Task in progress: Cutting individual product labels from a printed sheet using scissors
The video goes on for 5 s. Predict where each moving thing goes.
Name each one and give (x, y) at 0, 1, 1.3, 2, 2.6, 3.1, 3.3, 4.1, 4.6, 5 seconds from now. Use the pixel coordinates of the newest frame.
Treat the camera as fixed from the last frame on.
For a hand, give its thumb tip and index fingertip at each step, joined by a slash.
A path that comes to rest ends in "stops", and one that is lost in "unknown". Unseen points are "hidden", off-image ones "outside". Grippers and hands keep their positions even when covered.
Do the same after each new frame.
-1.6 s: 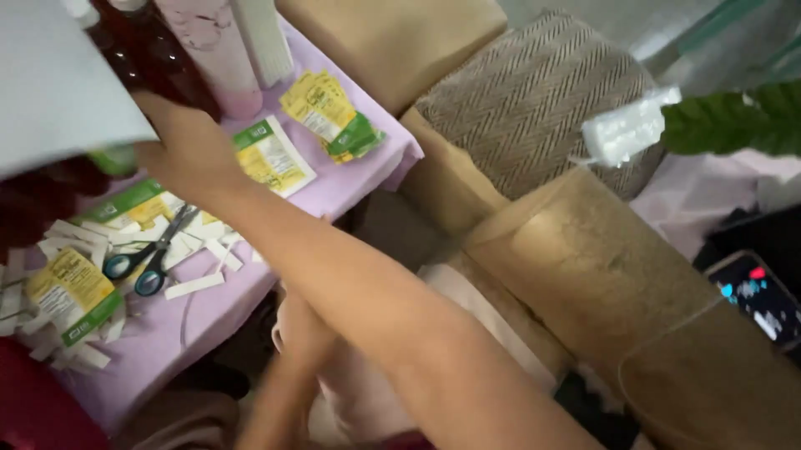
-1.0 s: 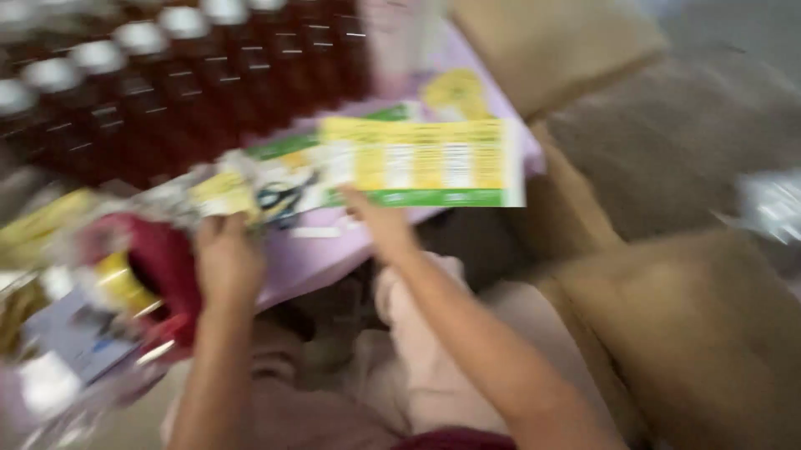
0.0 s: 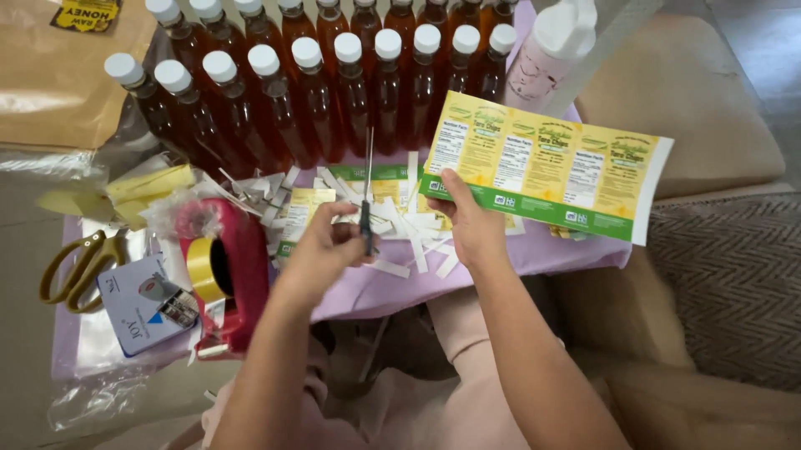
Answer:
black-handled scissors: (367, 210) (390, 224) (390, 223) (391, 221) (392, 225) (394, 223) (389, 218) (380, 216) (380, 215) (372, 215)
printed yellow-green label sheet: (544, 169) (513, 168) (513, 169) (515, 172) (518, 176) (520, 176) (514, 179) (501, 187) (502, 186) (491, 190)
left hand: (367, 246)/(357, 211) (381, 260)/(380, 217) (383, 260)/(380, 219) (390, 256)/(384, 222) (383, 261)/(384, 230) (390, 258)/(388, 232) (385, 254)/(383, 226) (387, 243)/(367, 186) (387, 243)/(370, 185) (385, 239)/(361, 180)
right hand: (444, 179)/(454, 167) (416, 178)/(426, 159) (416, 178)/(426, 160) (415, 183)/(426, 167) (417, 180)/(428, 162) (419, 198)/(430, 180) (415, 193)/(428, 175) (393, 202)/(414, 173) (392, 204)/(413, 175) (381, 210)/(402, 179)

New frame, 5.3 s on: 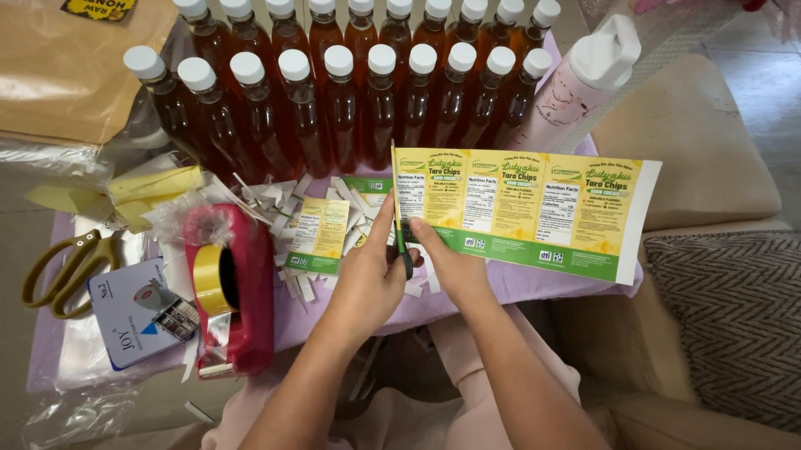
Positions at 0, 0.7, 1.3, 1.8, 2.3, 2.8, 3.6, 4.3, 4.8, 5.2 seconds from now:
black-handled scissors: (399, 230) (348, 205) (440, 251) (438, 248) (436, 248) (434, 247) (429, 246) (427, 246) (422, 253) (424, 257)
printed yellow-green label sheet: (523, 214) (483, 185) (522, 178) (505, 187) (504, 187) (507, 188) (488, 195) (487, 194) (481, 201) (465, 204)
left hand: (416, 252)/(392, 196) (385, 220)/(330, 174) (441, 284)/(435, 237) (440, 277)/(433, 234) (442, 278)/(430, 239) (440, 279)/(430, 246) (430, 273)/(424, 255) (422, 274)/(423, 260) (426, 269)/(422, 252) (427, 253)/(422, 239)
right hand: (412, 228)/(435, 198) (429, 235)/(450, 226) (481, 185)/(498, 170) (466, 192)/(488, 175) (467, 188)/(489, 171) (467, 190)/(490, 172) (452, 216)/(480, 200) (447, 207)/(482, 181) (441, 209)/(474, 184) (433, 221)/(458, 197)

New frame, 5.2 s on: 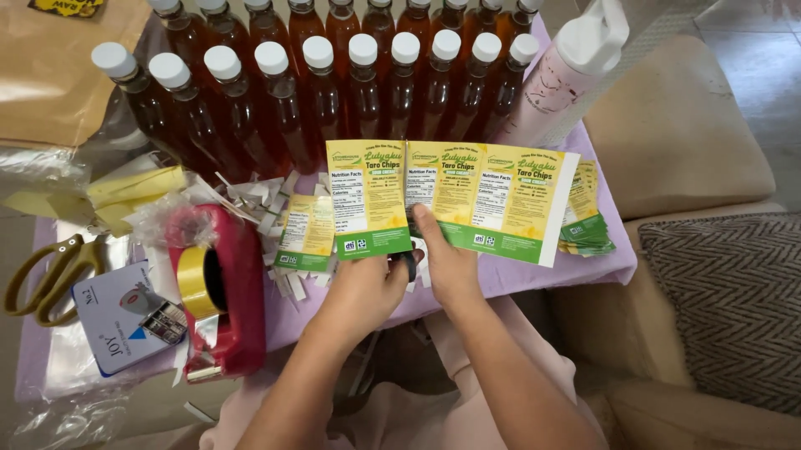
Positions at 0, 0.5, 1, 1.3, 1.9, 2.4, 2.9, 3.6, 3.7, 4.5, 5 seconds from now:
black-handled scissors: (408, 256) (408, 255) (405, 245) (404, 233) (426, 242) (424, 241) (424, 242) (424, 244) (419, 239) (414, 234) (405, 230)
printed yellow-green label sheet: (451, 200) (451, 200) (464, 202) (498, 190) (520, 186) (520, 185) (522, 186) (519, 188) (508, 192) (494, 198) (482, 200)
left hand: (410, 253)/(406, 238) (405, 250)/(399, 237) (404, 243)/(401, 234) (421, 262)/(397, 203) (428, 282)/(419, 218) (433, 279)/(423, 215) (426, 279)/(418, 219) (432, 279)/(424, 220) (422, 275)/(415, 214) (421, 268)/(402, 201) (415, 260)/(395, 192)
right hand: (418, 218)/(444, 193) (419, 214)/(439, 189) (413, 215)/(436, 192) (430, 214)/(456, 200) (449, 188)/(471, 169) (450, 186)/(474, 168) (450, 188)/(479, 169) (446, 190)/(477, 171) (439, 208)/(471, 189) (421, 205)/(460, 183) (409, 209)/(442, 183)

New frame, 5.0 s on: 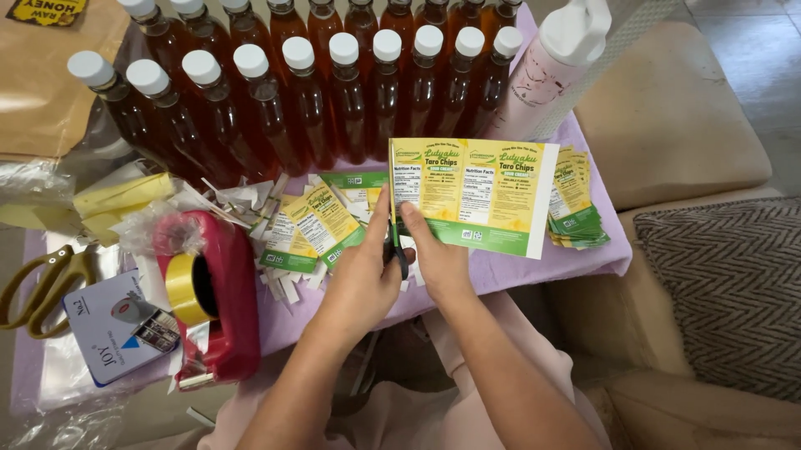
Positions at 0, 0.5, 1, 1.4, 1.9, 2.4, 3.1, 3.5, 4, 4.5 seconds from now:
black-handled scissors: (394, 229) (388, 221) (342, 186) (425, 245) (421, 241) (418, 239) (412, 239) (413, 239) (405, 241) (399, 250)
printed yellow-green label sheet: (472, 196) (465, 196) (442, 177) (481, 141) (449, 158) (446, 161) (445, 166) (445, 161) (426, 176) (412, 182)
left hand: (404, 259)/(382, 191) (400, 253)/(376, 189) (376, 213)/(328, 167) (428, 285)/(422, 235) (431, 268)/(414, 219) (429, 265)/(410, 220) (407, 273)/(406, 229) (409, 273)/(407, 237) (403, 264)/(400, 256) (402, 262)/(399, 252)
right hand: (398, 208)/(431, 180) (395, 204)/(416, 187) (435, 192)/(440, 200) (482, 162)/(479, 176) (448, 182)/(466, 168) (444, 178)/(469, 159) (443, 184)/(465, 166) (445, 182)/(465, 166) (426, 193)/(465, 164) (421, 191)/(445, 175)

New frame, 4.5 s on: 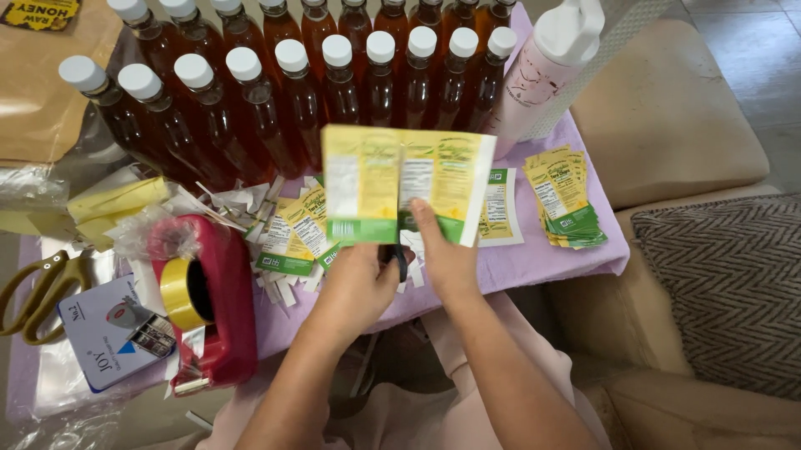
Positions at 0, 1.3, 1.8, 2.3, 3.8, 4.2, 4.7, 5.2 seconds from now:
black-handled scissors: (394, 252) (384, 214) (413, 246) (411, 243) (403, 238) (391, 231) (386, 224) (379, 220)
printed yellow-green label sheet: (407, 185) (427, 189) (472, 173) (472, 173) (455, 181) (431, 191) (424, 193) (428, 187)
single taro chips label: hidden (345, 209) (319, 203) stops
left hand: (397, 265)/(394, 255) (396, 249)/(371, 187) (419, 282)/(408, 218) (416, 279)/(408, 218) (402, 272)/(397, 213) (401, 261)/(382, 197) (398, 256)/(374, 196) (400, 248)/(366, 196)
right hand: (415, 193)/(440, 177) (395, 203)/(425, 194) (437, 186)/(459, 172) (438, 185)/(465, 168) (415, 195)/(454, 170) (391, 209)/(419, 183) (388, 208)/(402, 205) (390, 199)/(414, 190)

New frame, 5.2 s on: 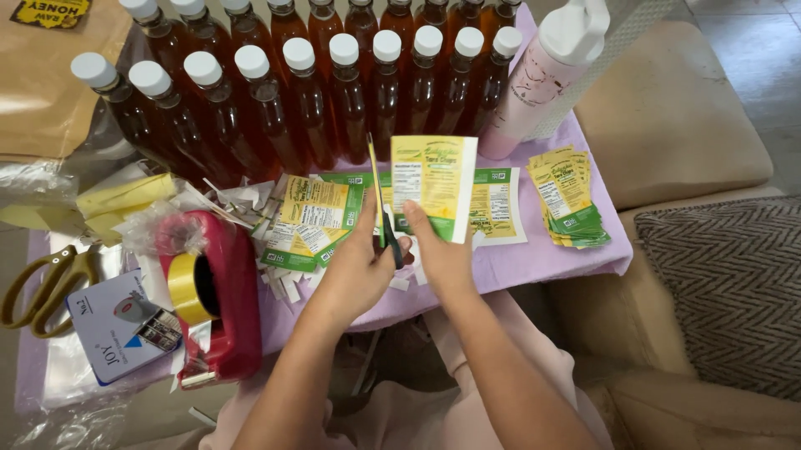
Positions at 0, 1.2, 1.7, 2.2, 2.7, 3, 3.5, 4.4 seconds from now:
black-handled scissors: (384, 219) (383, 195) (415, 237) (411, 236) (408, 234) (409, 233) (410, 233) (402, 237)
printed yellow-green label sheet: (433, 186) (453, 182) (475, 169) (473, 171) (475, 170) (475, 170) (475, 170) (457, 180)
left hand: (405, 246)/(372, 195) (408, 223)/(394, 189) (407, 270)/(403, 219) (402, 269)/(400, 218) (398, 274)/(400, 228) (397, 272)/(403, 227) (400, 271)/(404, 232) (399, 272)/(396, 231)
right hand: (395, 197)/(419, 189) (421, 204)/(435, 188) (448, 181)/(457, 172) (442, 180)/(454, 171) (444, 180)/(454, 172) (444, 180)/(456, 172) (445, 180)/(456, 173) (423, 187)/(430, 177)

